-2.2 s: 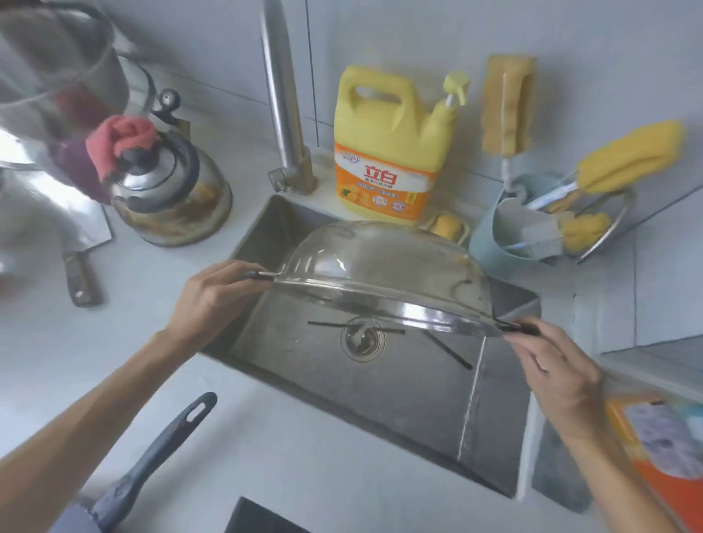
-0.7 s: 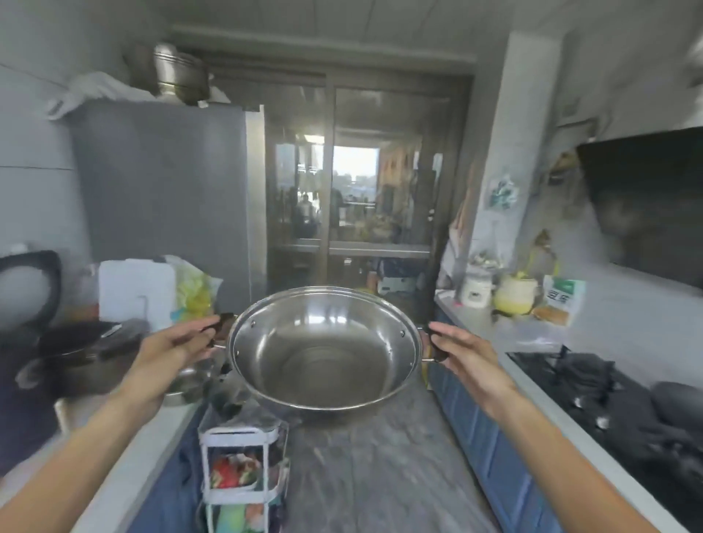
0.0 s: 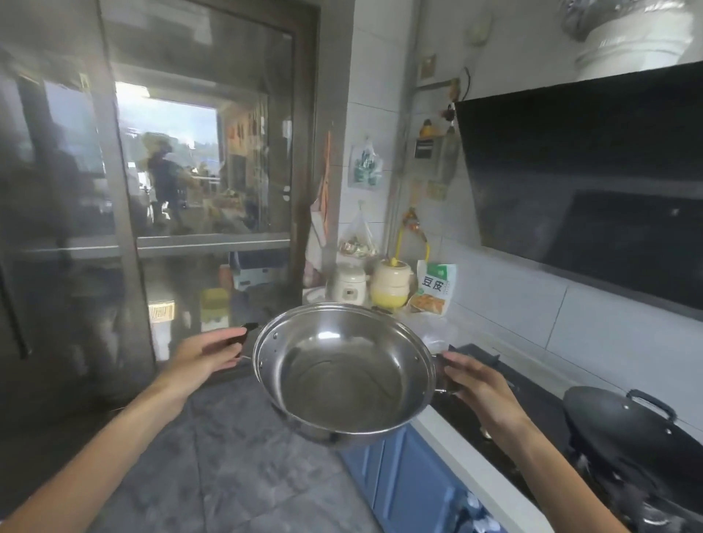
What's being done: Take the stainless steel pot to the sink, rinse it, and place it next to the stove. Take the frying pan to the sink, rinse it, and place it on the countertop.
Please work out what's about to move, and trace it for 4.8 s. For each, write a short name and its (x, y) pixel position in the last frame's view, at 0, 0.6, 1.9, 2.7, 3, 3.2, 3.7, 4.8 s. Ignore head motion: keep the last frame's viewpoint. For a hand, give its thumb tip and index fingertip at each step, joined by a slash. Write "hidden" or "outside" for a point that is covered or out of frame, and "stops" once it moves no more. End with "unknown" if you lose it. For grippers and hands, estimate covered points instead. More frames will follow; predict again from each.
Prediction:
stainless steel two-handled pot: (343, 371) (386, 311) (363, 300) (363, 300) (363, 300) (363, 300) (363, 300) hidden
left hand: (240, 349)/(246, 331) (343, 301)/(346, 293) (357, 277)/(356, 290) (318, 172)/(327, 181) (316, 176)/(327, 176) (325, 185)/(338, 183) (362, 223)/(398, 226) unknown
right hand: (443, 368)/(440, 356) (433, 330)/(433, 320) (390, 314)/(399, 311) (338, 181)/(352, 168) (334, 187)/(348, 173) (338, 195)/(353, 184) (342, 245)/(366, 228) unknown

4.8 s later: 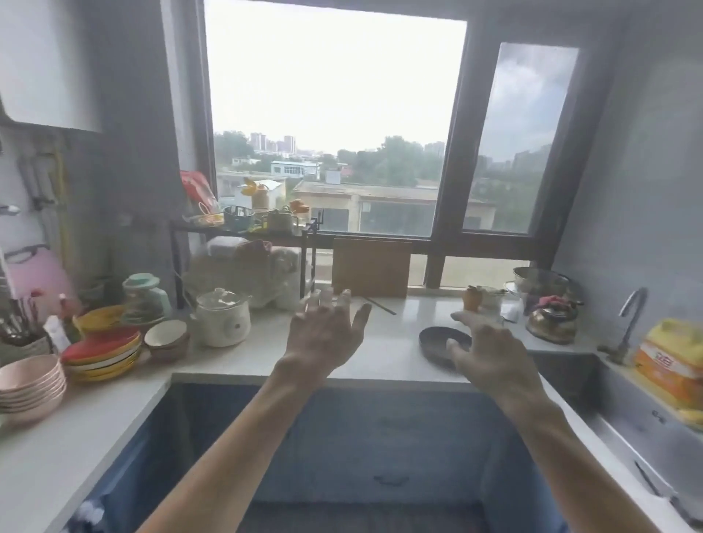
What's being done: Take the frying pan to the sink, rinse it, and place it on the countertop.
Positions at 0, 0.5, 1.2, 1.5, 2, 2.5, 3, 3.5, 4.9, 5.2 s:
small black frying pan: (443, 345) (443, 345) (443, 345) (447, 345) (512, 336) (586, 406) (571, 427) (571, 427) (582, 388) (577, 400)
left hand: (368, 305)/(348, 287) (438, 306)/(427, 303) (426, 327)/(417, 326) (425, 337)/(425, 333) (488, 322)/(495, 315) (565, 379)/(567, 377) (570, 385)/(571, 384) (600, 343)/(603, 345) (584, 353)/(590, 363) (543, 377)/(554, 387)
right hand: (450, 336)/(451, 307) (503, 326)/(502, 316) (487, 343)/(487, 339) (484, 353)/(484, 347) (553, 359)/(557, 352) (611, 438)/(623, 435) (599, 454)/(610, 451) (600, 456)/(611, 452) (597, 428)/(607, 422) (622, 413)/(626, 413)

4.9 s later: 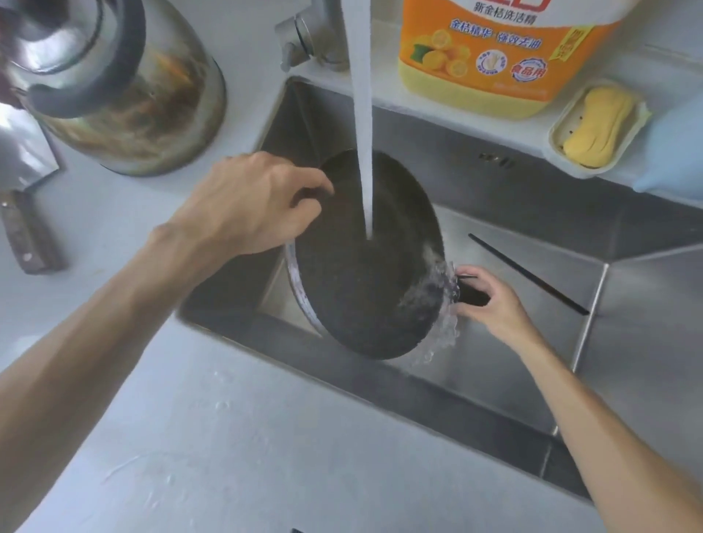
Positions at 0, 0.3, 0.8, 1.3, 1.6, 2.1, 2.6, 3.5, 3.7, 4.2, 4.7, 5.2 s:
small black frying pan: (368, 258) (374, 282) (360, 250) (390, 258) (376, 242) (368, 271) (391, 231) (388, 253) (379, 253) (392, 246) (375, 245) (378, 229)
left hand: (310, 196)/(336, 185) (280, 287)/(315, 285) (301, 185)/(331, 132) (314, 301)/(337, 277) (292, 237)/(313, 216) (285, 289)/(302, 282) (291, 235)/(306, 234) (308, 261)/(307, 192) (292, 232)/(292, 162) (320, 307)/(301, 213) (299, 290)/(294, 189) (335, 299)/(277, 201)
right hand: (444, 315)/(448, 279) (482, 273)/(471, 239) (450, 309)/(443, 271) (504, 257)/(500, 226) (463, 304)/(472, 269) (477, 267)/(473, 235) (473, 295)/(488, 269) (511, 274)/(496, 245) (461, 274)/(451, 251) (529, 226)/(505, 209) (470, 289)/(468, 251) (484, 254)/(488, 212)

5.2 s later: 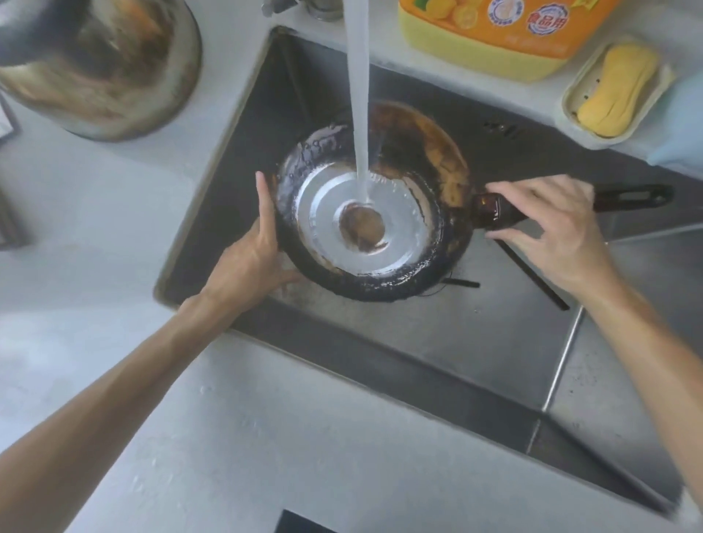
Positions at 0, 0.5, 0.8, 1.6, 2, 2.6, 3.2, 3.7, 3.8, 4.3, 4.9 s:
small black frying pan: (373, 203) (369, 223) (388, 226) (366, 257) (366, 256) (367, 254) (386, 235) (412, 248) (422, 260) (475, 206) (498, 201)
metal faucet lever: (276, 5) (276, 5) (276, 5) (276, 5) outside outside stops
left hand: (327, 279)/(263, 171) (281, 249)/(275, 172) (298, 217)/(303, 192) (302, 229)/(304, 190) (303, 59)/outside (306, 271)/(316, 242) (308, 240)/(319, 202) (303, 214)/(325, 170) (303, 237)/(324, 194) (314, 224)/(334, 156) (308, 150)/(353, 80)
right hand: (486, 232)/(491, 186) (475, 253)/(460, 237) (484, 238)/(499, 288) (446, 275)/(442, 243) (446, 275)/(441, 244) (439, 271)/(439, 245) (466, 274)/(475, 244) (531, 300)/(524, 262) (558, 293)/(547, 243) (670, 252)/(681, 172) outside/(701, 200)

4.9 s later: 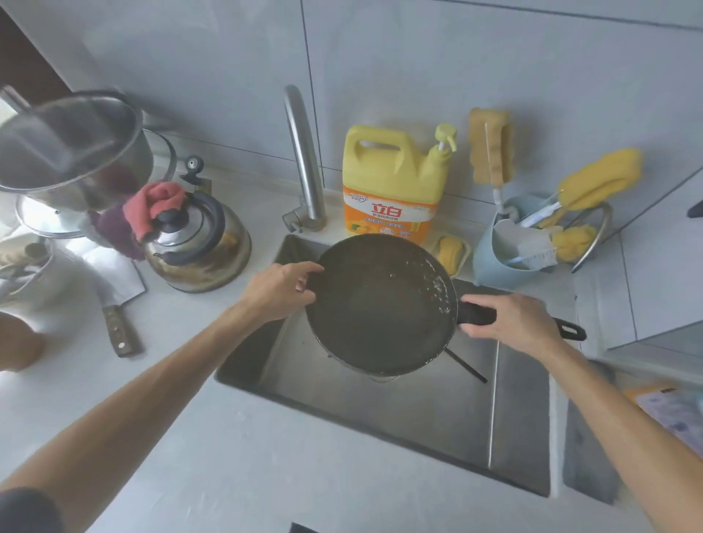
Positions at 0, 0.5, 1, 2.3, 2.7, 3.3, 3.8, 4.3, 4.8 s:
small black frying pan: (381, 304) (420, 236) (456, 222) hidden hidden hidden hidden hidden hidden
left hand: (309, 291)/(324, 267) (336, 255)/(335, 216) (352, 242)/(357, 213) unknown
right hand: (459, 326)/(457, 299) (516, 269)/(529, 248) (556, 253)/(576, 238) unknown

